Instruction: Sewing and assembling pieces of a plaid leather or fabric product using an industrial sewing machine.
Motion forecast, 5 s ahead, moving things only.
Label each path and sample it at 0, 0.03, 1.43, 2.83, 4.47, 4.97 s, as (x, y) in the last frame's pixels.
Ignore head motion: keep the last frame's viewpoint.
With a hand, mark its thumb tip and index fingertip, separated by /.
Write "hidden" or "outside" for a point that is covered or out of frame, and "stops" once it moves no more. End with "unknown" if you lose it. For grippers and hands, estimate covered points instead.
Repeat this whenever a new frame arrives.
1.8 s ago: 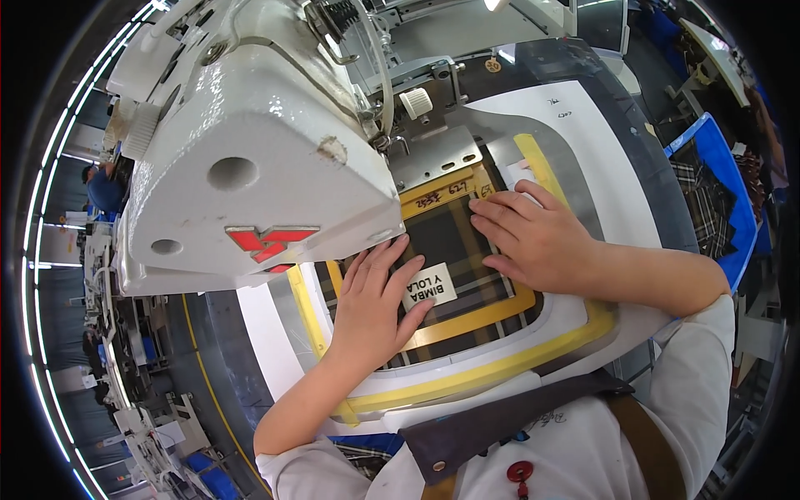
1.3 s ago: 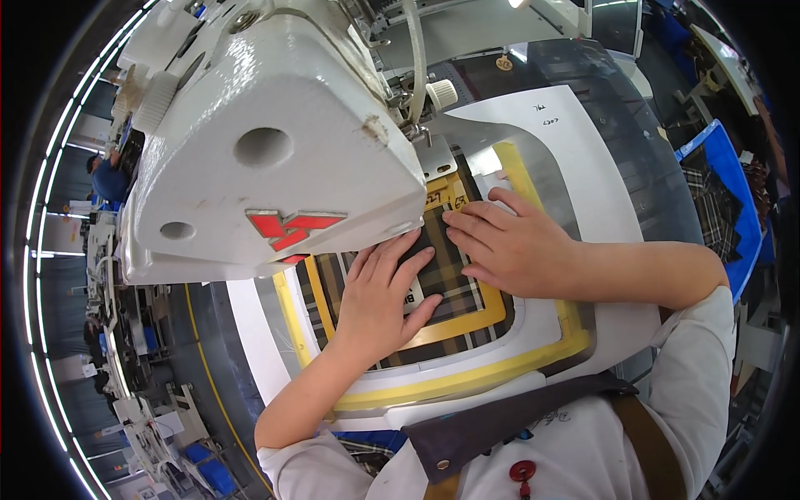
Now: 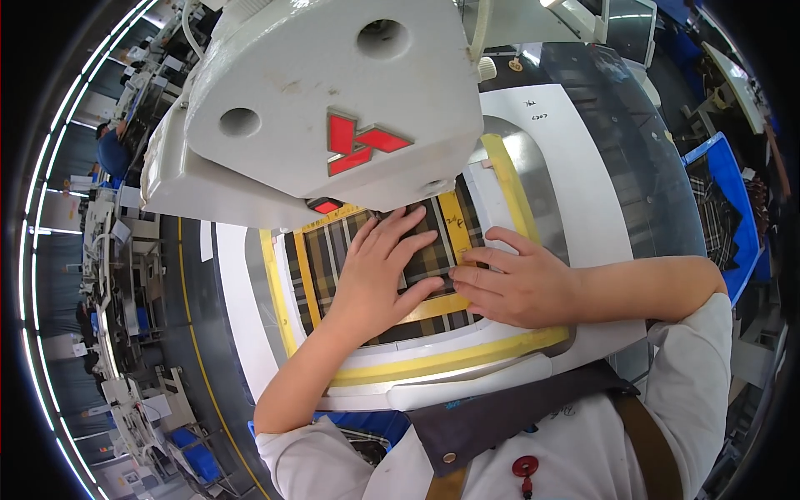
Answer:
plaid fabric panel with labelled pocket: (381, 262) (381, 262) (353, 240) (338, 235) (223, 233) (261, 458)
white translucent strip: hidden hidden hidden hidden (345, 375) (438, 327)
left hand: (438, 282)/(430, 236) (437, 289)/(431, 245) (391, 261)/(382, 229) (416, 339)/(426, 332) (225, 335)/(199, 306) (265, 458)/(255, 451)
right hand: (477, 308)/(463, 286) (476, 308)/(463, 286) (427, 215)/(420, 207) (426, 216)/(426, 211) (422, 379)/(401, 346) (537, 289)/(528, 281)

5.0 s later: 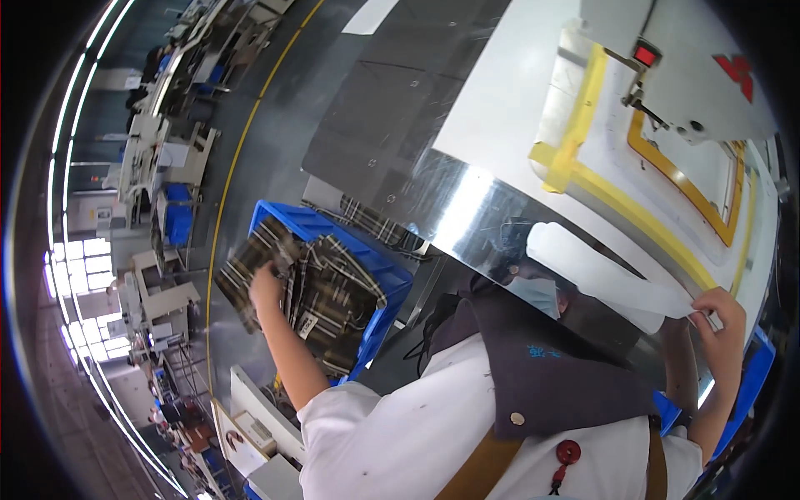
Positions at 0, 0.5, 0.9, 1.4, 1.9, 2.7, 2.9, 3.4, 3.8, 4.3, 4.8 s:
plaid fabric panel with labelled pocket: (269, 269) (287, 273) stops
white translucent strip: (625, 285) (648, 284) (651, 238) (643, 159) (659, 175) hidden hidden hidden hidden hidden hidden
left hand: (274, 271)/(267, 258) (643, 322)/(672, 252) (635, 225)/(617, 219) (608, 214)/(635, 175) (606, 214)/(637, 172) (616, 232)/(637, 217) (588, 220)/(603, 199) (344, 172)/(343, 171) (372, 180)/(374, 180) (340, 184)/(346, 183) (241, 174)/(253, 158)
right hand: (692, 320)/(697, 311) (674, 297)/(684, 286) (665, 258)/(672, 234) (648, 163)/(657, 169) (689, 206)/(696, 215) (671, 196)/(674, 188) (637, 188)/(633, 158) (686, 291)/(685, 249) (656, 302)/(659, 265) (654, 291)/(652, 262) (640, 283)/(638, 251)

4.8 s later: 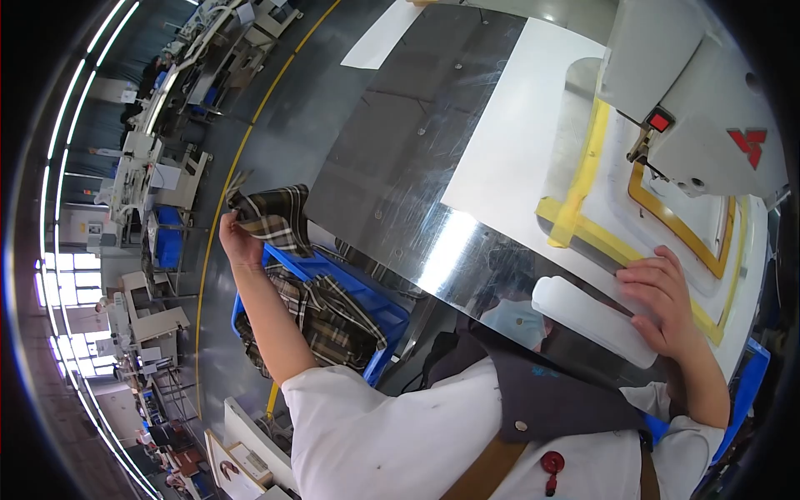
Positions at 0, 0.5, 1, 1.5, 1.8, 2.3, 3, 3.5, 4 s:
large plaid fabric panel: (275, 215) (496, 187) (535, 190) (641, 217) (631, 226) (658, 191) (681, 200) stops
left hand: (237, 212)/(249, 197) (512, 137)/(505, 121) (547, 109)/(547, 85) (532, 102)/(541, 87) (553, 111)/(561, 97) (532, 110)/(536, 97) (567, 266)/(600, 226) (557, 255)/(587, 226) (548, 231)/(569, 209)
right hand: (626, 316)/(624, 285) (546, 236)/(526, 218) (590, 241)/(574, 214) (676, 299)/(678, 272) (718, 255)/(719, 241) (722, 175)/(724, 174) (666, 309)/(678, 289) (661, 300)/(679, 289) (724, 332)/(725, 324)

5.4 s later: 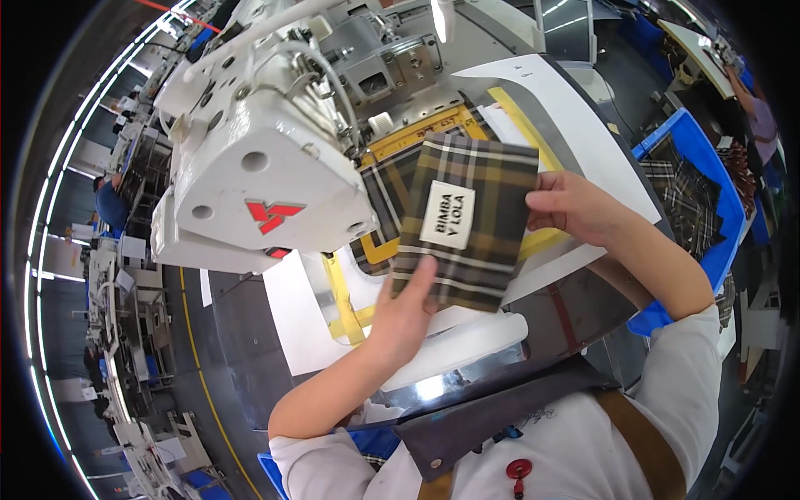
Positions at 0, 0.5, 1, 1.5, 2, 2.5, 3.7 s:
plaid pocket piece with white label: (465, 222) (504, 260) (496, 253) (418, 200) (431, 183) (436, 177) (435, 171)
left hand: (437, 257)/(443, 249) (391, 328)/(400, 319) (314, 259)/(314, 249) (349, 212)/(349, 194) (356, 215)/(358, 192) (359, 219)/(359, 195) (349, 193)/(353, 172)
right hand: (525, 196)/(513, 198) (478, 184)/(483, 179) (511, 208)/(515, 198) (406, 153)/(412, 149) (412, 265)/(395, 249) (418, 262)/(396, 246) (417, 249)/(404, 235)

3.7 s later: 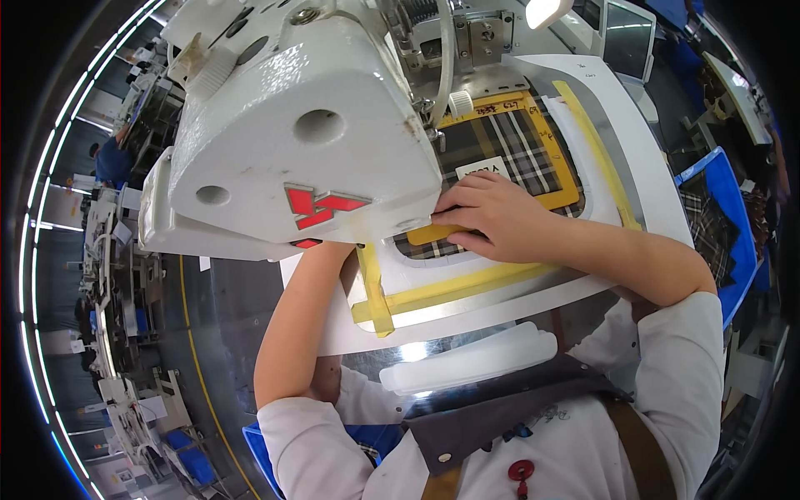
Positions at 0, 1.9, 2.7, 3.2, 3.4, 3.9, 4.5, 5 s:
large plaid fabric panel: (490, 169) (485, 194) (482, 203) (466, 214) (449, 222) (462, 225) (445, 225) (436, 223)
plaid pocket piece with white label: (482, 157) (480, 191) (473, 201) (456, 211) (442, 220) (453, 217) (437, 217) (428, 219)
left hand: (381, 165)/(387, 143) (430, 238)/(437, 202) (421, 243)/(425, 209) (440, 240)/(438, 200) (445, 245)/(444, 202) (474, 233)/(475, 191) (493, 240)/(483, 190) (493, 281)/(498, 249)
right hand: (453, 240)/(440, 223) (537, 180)/(529, 148) (532, 189)/(523, 157) (512, 205)/(507, 170) (497, 216)/(489, 180) (506, 220)/(494, 185) (538, 263)/(520, 247) (533, 261)/(516, 245)

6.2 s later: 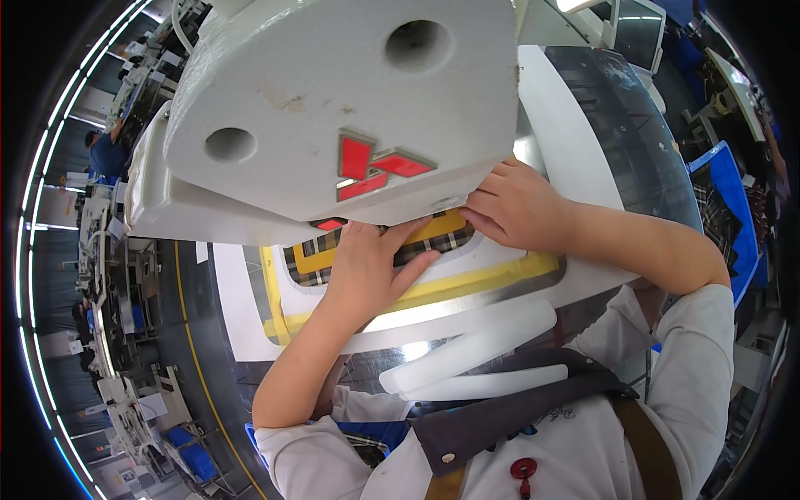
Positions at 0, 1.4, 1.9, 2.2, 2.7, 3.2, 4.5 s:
large plaid fabric panel: (381, 244) (364, 231) (364, 231) (421, 212) (152, 355) (246, 472) hidden
plaid pocket piece with white label: hidden (358, 226) (358, 226) (418, 208) (152, 360) (246, 472) hidden
white translucent strip: (469, 345) (469, 345) (469, 345) (469, 345) (469, 345) (406, 335) (416, 302)
left hand: (430, 256)/(416, 217) (436, 395)/(460, 376) (388, 384)/(412, 367) (432, 349)/(464, 312) (170, 417)/(156, 397) (289, 392)/(271, 366) (376, 324)/(368, 326)
right hand: (469, 215)/(465, 205) (473, 211)/(466, 204) (526, 204)/(519, 195) (535, 283)/(541, 281) (418, 382)/(402, 367) (430, 354)/(426, 349) (392, 318)/(403, 303)

